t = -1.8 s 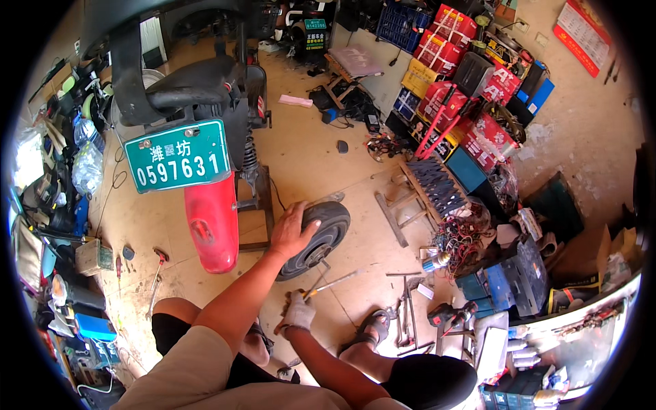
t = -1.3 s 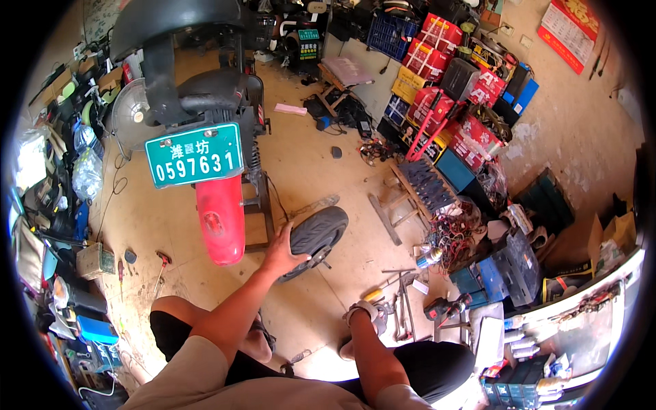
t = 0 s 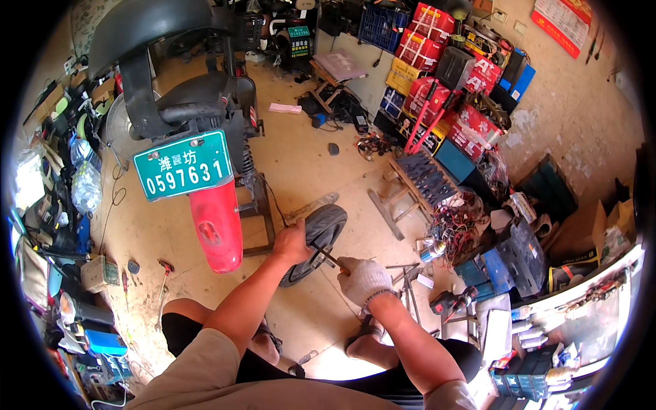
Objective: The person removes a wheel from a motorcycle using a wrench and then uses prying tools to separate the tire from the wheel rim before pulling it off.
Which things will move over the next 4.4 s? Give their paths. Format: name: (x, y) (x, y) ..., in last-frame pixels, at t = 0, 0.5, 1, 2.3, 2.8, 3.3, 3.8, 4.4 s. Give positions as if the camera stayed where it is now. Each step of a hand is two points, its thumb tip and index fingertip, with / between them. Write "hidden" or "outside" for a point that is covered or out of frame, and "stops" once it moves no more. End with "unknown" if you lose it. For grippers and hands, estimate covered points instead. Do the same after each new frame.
black rubber tire: (313, 243) (307, 238) (307, 235) (309, 243) (300, 245) (302, 238) (301, 233) (308, 228)
wheel rim with hub motor: (313, 256) (308, 250) (311, 246) (312, 256) (303, 256) (299, 257) (303, 241) (314, 237)
orange-handled screwdriver: (334, 260) (324, 256) (323, 257) (353, 257) (325, 271) (319, 263) (315, 257) (305, 267)
left hand: (308, 246)/(301, 224) (302, 238)/(292, 210) (306, 236)/(292, 205) (311, 244)/(296, 220) (291, 249)/(285, 234) (293, 242)/(288, 228) (286, 234)/(282, 205) (299, 234)/(296, 203)
right hand: (345, 274)/(342, 265) (334, 269)/(338, 270) (329, 271)/(330, 271) (337, 268)/(342, 266) (335, 289)/(334, 273) (318, 254)/(319, 250) (318, 272)/(323, 268) (293, 273)/(292, 273)

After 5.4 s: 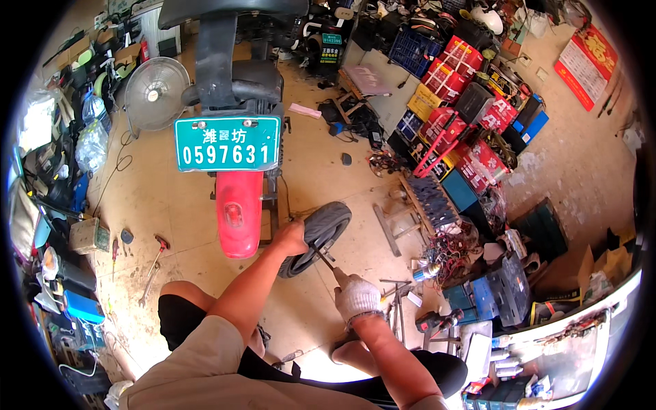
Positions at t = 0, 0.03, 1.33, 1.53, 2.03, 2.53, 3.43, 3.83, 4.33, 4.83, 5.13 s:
wheel rim with hub motor: (317, 250) (317, 250) (317, 241) (325, 236) (333, 240) (323, 248) (315, 241) (314, 236) (328, 242) (320, 257) (317, 256)
orange-handled screwdriver: (329, 263) (329, 263) (311, 259) (310, 259) (339, 266) (344, 264) (338, 249) (317, 252) (333, 299) (331, 321) (331, 321)
left hand: (301, 244)/(299, 226) (301, 244)/(299, 226) (302, 241)/(293, 208) (309, 239)/(300, 203) (312, 258)/(298, 233) (314, 241)/(304, 223) (304, 235)/(296, 214) (298, 236)/(285, 208) (316, 245)/(304, 215) (300, 252)/(306, 219) (302, 249)/(306, 218)
right hand: (340, 289)/(339, 273) (340, 288)/(339, 273) (308, 269)/(311, 266) (298, 269)/(297, 266) (323, 273)/(327, 271) (343, 279)/(345, 272) (344, 257)/(341, 258) (318, 262)/(321, 262) (320, 306)/(317, 309) (330, 247)/(335, 213) (327, 238)/(320, 213)

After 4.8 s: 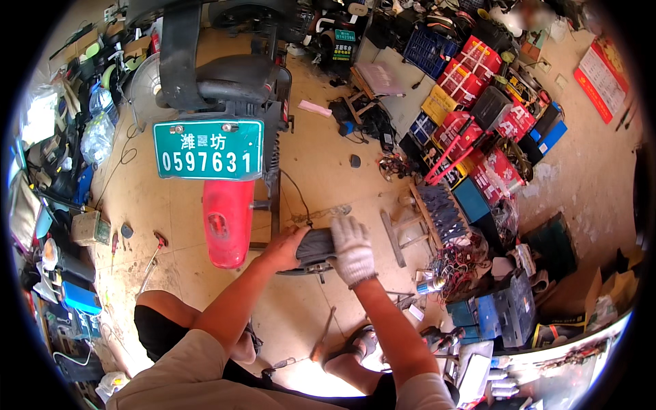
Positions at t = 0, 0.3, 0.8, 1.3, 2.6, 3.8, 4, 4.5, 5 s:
black rubber tire: (317, 246) (314, 243) (316, 237) (333, 236) (345, 217) (335, 228) (323, 242) (309, 259) (305, 255)
wheel rim with hub motor: (317, 268) (315, 265) (320, 258) hidden (335, 225) (345, 231) (332, 250) (312, 278) (306, 278)
left hand: (297, 260)/(305, 226) (300, 257)/(305, 225) (309, 248)/(305, 218) (351, 229)/(330, 199) (337, 208)/(353, 200) (340, 220)/(352, 198) (334, 229)/(318, 217) (293, 271)/(289, 242) (299, 267)/(289, 243)
right hand: (328, 257)/(335, 222) (326, 247)/(320, 220) (330, 234)/(320, 211) (351, 234)/(365, 224) (349, 219)/(373, 207) (318, 251)/(350, 245) (288, 279)/(317, 272) (330, 273)/(339, 236) (318, 260)/(320, 237)

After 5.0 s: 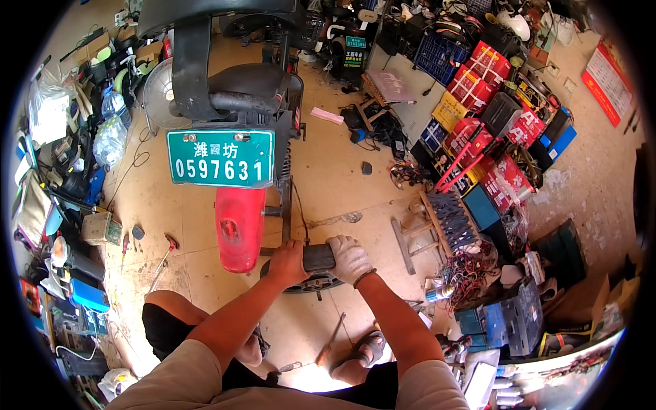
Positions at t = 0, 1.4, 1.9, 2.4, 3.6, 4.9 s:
black rubber tire: (316, 260) (324, 265) (321, 264) (328, 258) (341, 257) (348, 229)
wheel rim with hub motor: (316, 283) (321, 284) (327, 281) (330, 271) hidden (336, 236)
left hand: (309, 273)/(300, 249) (300, 283)/(298, 254) (297, 290)/(286, 269) (321, 276)/(307, 243) (349, 255)/(344, 241) (346, 220)/(337, 199)
right hand: (328, 266)/(331, 243) (345, 274)/(348, 249) (334, 266)/(332, 248) (359, 238)/(369, 231) (354, 238)/(351, 241) (376, 279)/(379, 282)

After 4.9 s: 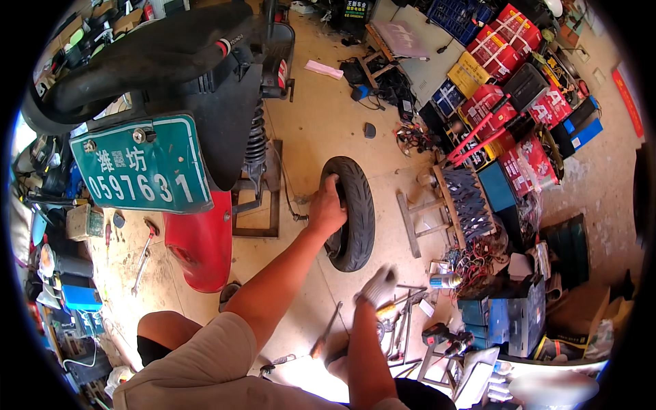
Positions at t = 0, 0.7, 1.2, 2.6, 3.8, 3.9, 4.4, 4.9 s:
black rubber tire: (350, 213) (357, 213) (356, 215) (359, 218) (359, 221) (357, 219) (352, 216) (364, 219)
wheel rim with hub motor: (335, 221) (344, 223) (344, 224) (348, 226) (346, 230) (343, 230) (329, 229) (345, 234)
orange-handled screwdriver: (327, 331) (338, 309) (336, 262) (380, 260) (392, 251) (393, 246) (379, 228) (395, 239)
left hand: (347, 202)/(338, 176) (359, 207)/(353, 188) (362, 213)/(356, 191) (369, 224)/(362, 205) (356, 221)/(353, 208) (352, 219)/(350, 208) (326, 216)/(324, 205) (366, 230)/(354, 222)
right hand: (380, 269)/(383, 271) (328, 308)/(332, 310) (317, 271)/(323, 273) (379, 274)/(380, 278) (415, 259)/(413, 250) (418, 250)/(417, 243) (404, 220)/(403, 218) (415, 234)/(413, 232)

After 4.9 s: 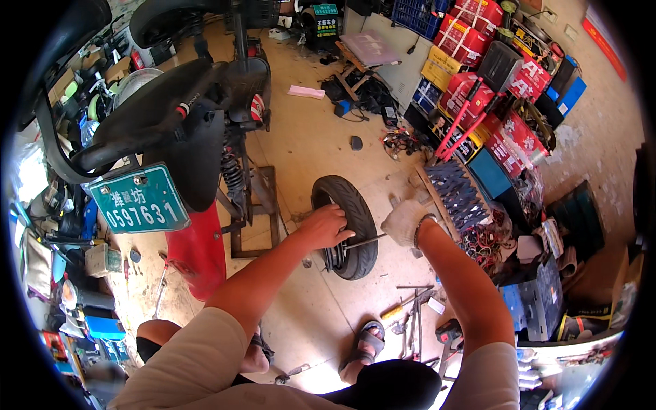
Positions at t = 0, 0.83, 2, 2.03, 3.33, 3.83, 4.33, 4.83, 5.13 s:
black rubber tire: (346, 225) (343, 223) (350, 220) (351, 220) (357, 223) (363, 226) (361, 227) (351, 226) (370, 242)
wheel rim with hub motor: (331, 242) (329, 239) (334, 230) (335, 230) (344, 236) (342, 235) (340, 235) (327, 236) (324, 236)
orange-handled screwdriver: (374, 239) (382, 306) (385, 321) stops
left hand: (349, 236)/(338, 230) (348, 231)/(336, 229) (361, 223)/(353, 227) (361, 223)/(353, 227) (360, 228)/(354, 230) (358, 235)/(351, 237) (357, 237)/(351, 236) (333, 213)/(317, 200) (313, 239)/(300, 210)
right hand: (397, 231)/(397, 230) (392, 321)/(397, 322) (355, 184)/(374, 185) (355, 184)/(375, 185) (360, 191)/(376, 193) (374, 194)/(389, 196) (365, 198)/(382, 199) (346, 193)/(366, 193) (396, 216)/(410, 219)

